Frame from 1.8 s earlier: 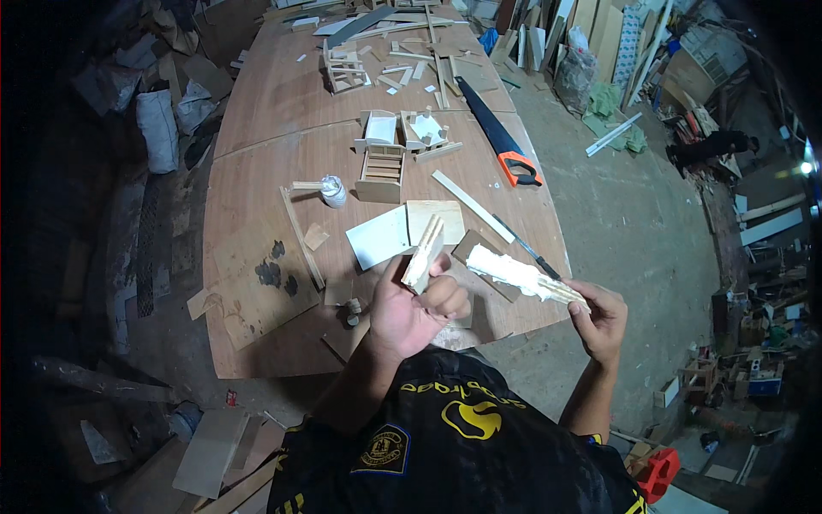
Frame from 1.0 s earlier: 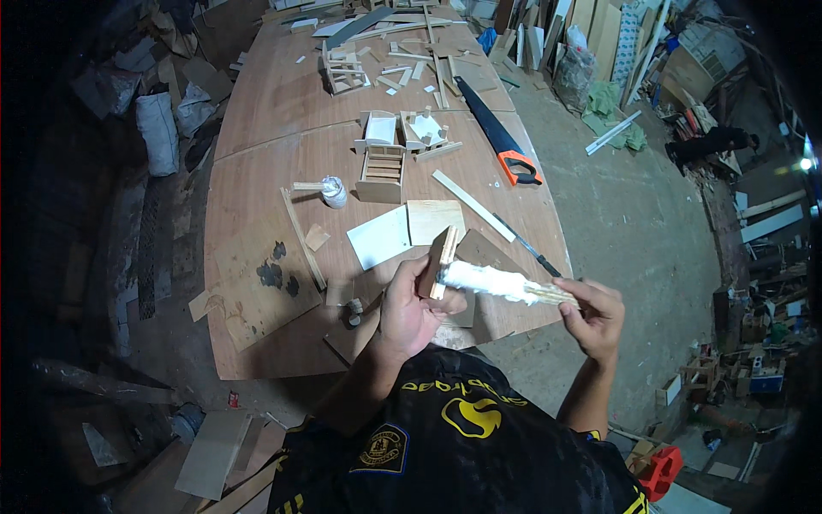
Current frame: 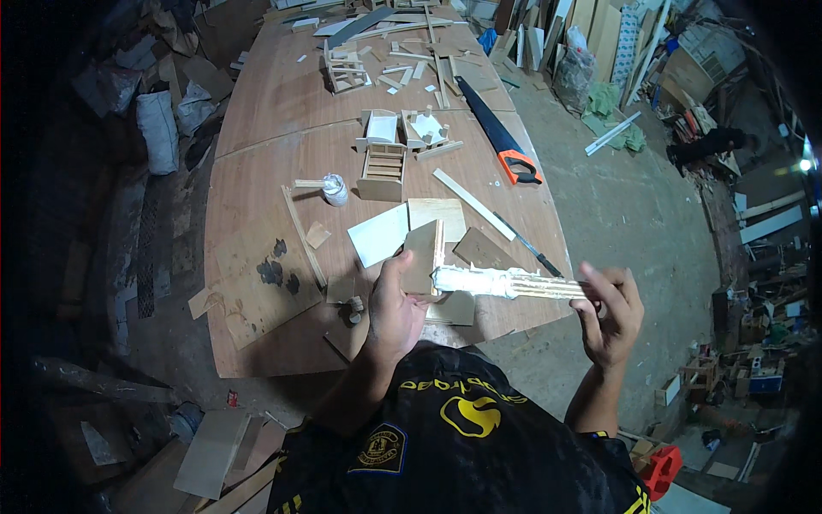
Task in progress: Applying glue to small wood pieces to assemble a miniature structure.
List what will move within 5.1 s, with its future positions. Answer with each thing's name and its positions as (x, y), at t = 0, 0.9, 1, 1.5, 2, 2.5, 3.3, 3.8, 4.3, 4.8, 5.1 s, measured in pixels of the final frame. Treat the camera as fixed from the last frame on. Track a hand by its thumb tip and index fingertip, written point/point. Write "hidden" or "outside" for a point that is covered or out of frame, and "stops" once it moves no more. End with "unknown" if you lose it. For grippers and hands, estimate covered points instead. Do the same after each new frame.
glue-coated wooden stick: (509, 284) (508, 260) (508, 270) (495, 281) (502, 288) (500, 270) (488, 238) (508, 261) (475, 292) (422, 238) (357, 177)
small plywood piece: (425, 258) (437, 265) (435, 265) (438, 263) (439, 265) (441, 280) (449, 271) (449, 283) (448, 269) (392, 300) (342, 322)
left hand: (400, 255)/(426, 238) (422, 262)/(440, 288) (421, 260)/(436, 287) (413, 265)/(441, 275) (424, 253)/(449, 270) (425, 263)/(437, 288) (436, 262)/(444, 293) (439, 264)/(448, 296) (415, 259)/(446, 280) (377, 306)/(389, 289) (331, 330)/(337, 323)
right hand: (566, 304)/(578, 275) (552, 298)/(562, 290) (554, 304)/(563, 292) (546, 303)/(542, 286) (550, 294)/(543, 280) (550, 291)/(542, 278) (541, 291)/(547, 272) (556, 289)/(550, 274) (533, 290)/(524, 276) (464, 236)/(456, 233) (384, 166)/(385, 161)

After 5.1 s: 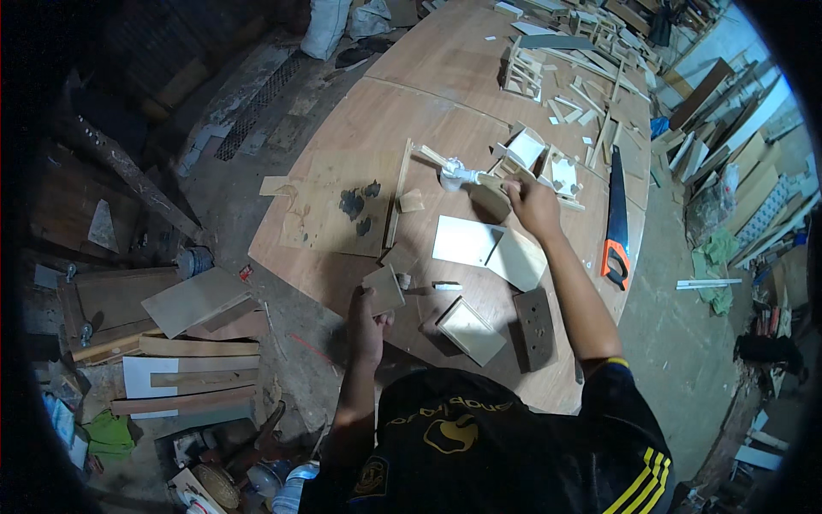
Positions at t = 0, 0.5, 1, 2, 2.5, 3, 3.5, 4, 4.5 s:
glue-coated wooden stick: (479, 180) (459, 157) (454, 168) stops
small plywood piece: (383, 290) (367, 292) (371, 282) (491, 334) (515, 345) (479, 360) stops
left hand: (369, 291)/(378, 289) (349, 294)/(358, 286) (356, 282)/(365, 275) (477, 333)/(483, 320) (484, 335)/(485, 315) (447, 354)/(457, 338) (451, 358)/(464, 344) stops
right hand: (508, 187)/(512, 182) (477, 149)/(476, 147) (464, 163)/(463, 160) (515, 342)/(514, 318) (521, 357)/(523, 349) (487, 373)/(492, 367) (477, 375)/(482, 372) stops

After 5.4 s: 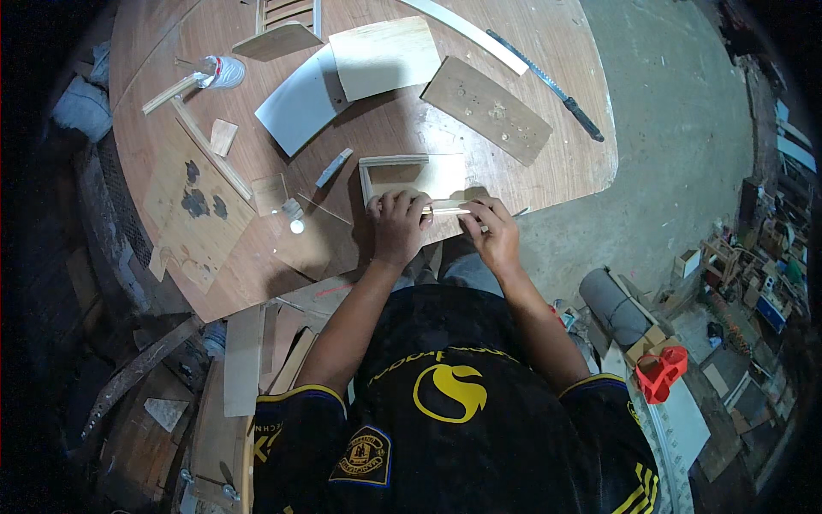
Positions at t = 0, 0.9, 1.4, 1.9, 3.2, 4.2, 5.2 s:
small plywood piece: (334, 167) (334, 167) (334, 167) (334, 167) (334, 167) (325, 170) (397, 169)
left hand: (427, 218)/(427, 200) (416, 216)/(420, 199) (411, 211)/(416, 191) (411, 208)/(418, 189) (367, 232)/(353, 210) (314, 267)/(299, 255) (377, 159)/(373, 174)
right hand: (468, 217)/(468, 206) (467, 211)/(467, 196) (457, 205)/(460, 192) (459, 197)/(459, 190) (490, 226)/(499, 194) (336, 161)/(295, 143) (427, 170)/(428, 92)

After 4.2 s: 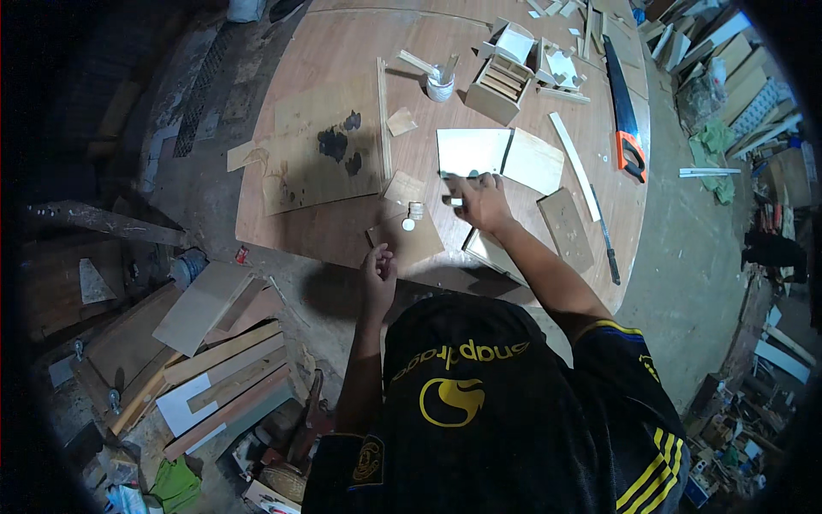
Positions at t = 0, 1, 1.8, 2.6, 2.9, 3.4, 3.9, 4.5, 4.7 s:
small plywood piece: (456, 202) (528, 230) (544, 249) (524, 246) (526, 247) (528, 247) stops
left hand: (396, 260)/(389, 244) (517, 218)/(504, 224) (508, 234)/(499, 230) (501, 247)/(507, 229) stops
right hand: (466, 202)/(454, 171) (550, 238)/(572, 202) (551, 254)/(552, 245) (533, 254)/(534, 246) (534, 254)/(535, 246) (533, 254)/(536, 245) (534, 255)/(536, 243) (548, 260)/(550, 245) (543, 260)/(543, 245)

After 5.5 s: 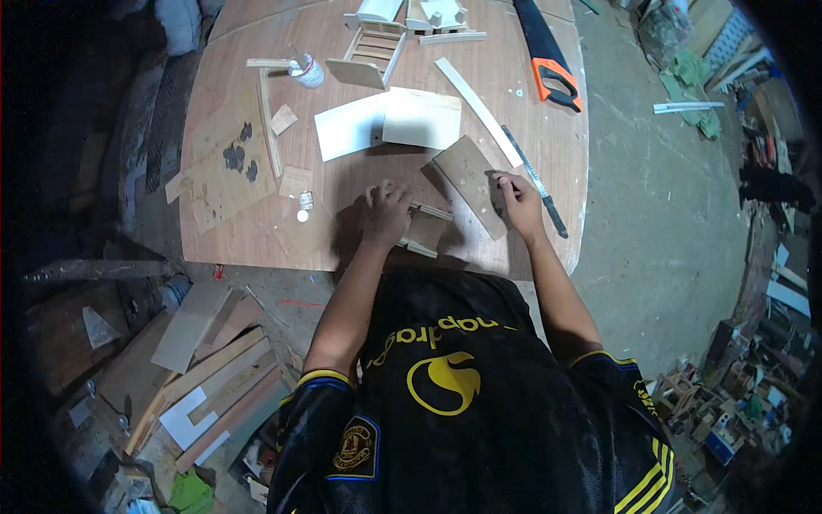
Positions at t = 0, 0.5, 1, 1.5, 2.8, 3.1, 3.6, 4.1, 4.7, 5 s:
small plywood piece: (435, 212) (435, 212) (431, 208) (446, 197) (347, 189) (318, 184) (274, 181) (245, 182) (244, 186) (249, 178)
left hand: (406, 214)/(412, 195) (380, 214)/(383, 191) (391, 224)/(393, 203) (398, 208)/(399, 186) (335, 200)/(339, 191) (307, 198)/(312, 191) (275, 196)/(285, 189) (246, 196)/(252, 188) (246, 198)/(253, 191) (250, 191)/(255, 185)
right hand: (503, 181)/(496, 178) (503, 213)/(499, 205) (434, 215)/(436, 203) (452, 201)/(450, 200) (429, 208)/(422, 207) (344, 200)/(344, 193) (293, 189)/(296, 188) (294, 123)/(298, 112) (315, 55)/(326, 38) (300, 66)/(300, 49)

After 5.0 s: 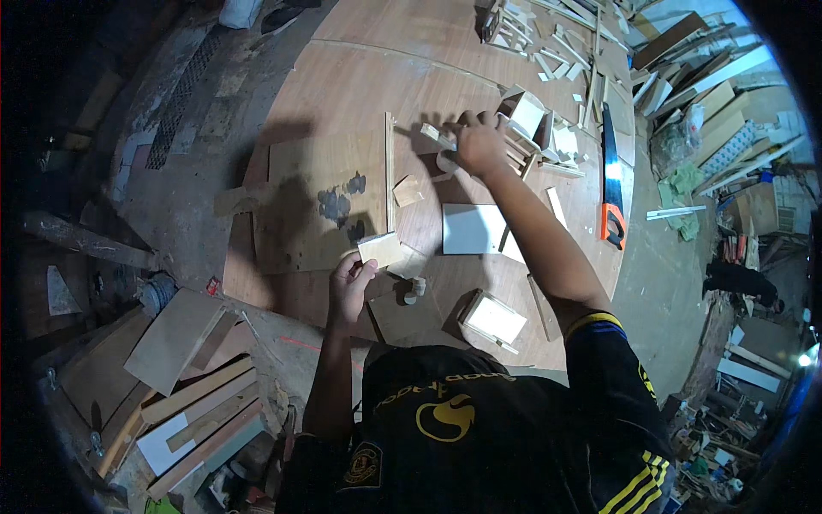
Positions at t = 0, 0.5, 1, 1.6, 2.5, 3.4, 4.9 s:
small plywood piece: (380, 251) (386, 248) (395, 246) (404, 251) (534, 319) (446, 364) (305, 283)
flat pale wooden glue spreader: (438, 136) (447, 124) (473, 117) (541, 175) (633, 367) (631, 340) (458, 172)
left hand: (372, 262)/(373, 254) (378, 259)/(381, 252) (385, 256)/(388, 249) (389, 260)/(392, 251) (526, 345)/(519, 308) (447, 378)/(435, 356) (303, 302)/(297, 291)
right hand: (452, 146)/(455, 126) (445, 136)/(457, 125) (475, 111)/(489, 114) (576, 174)/(562, 180) (637, 358)/(634, 336) (633, 334)/(624, 312) (467, 183)/(471, 170)

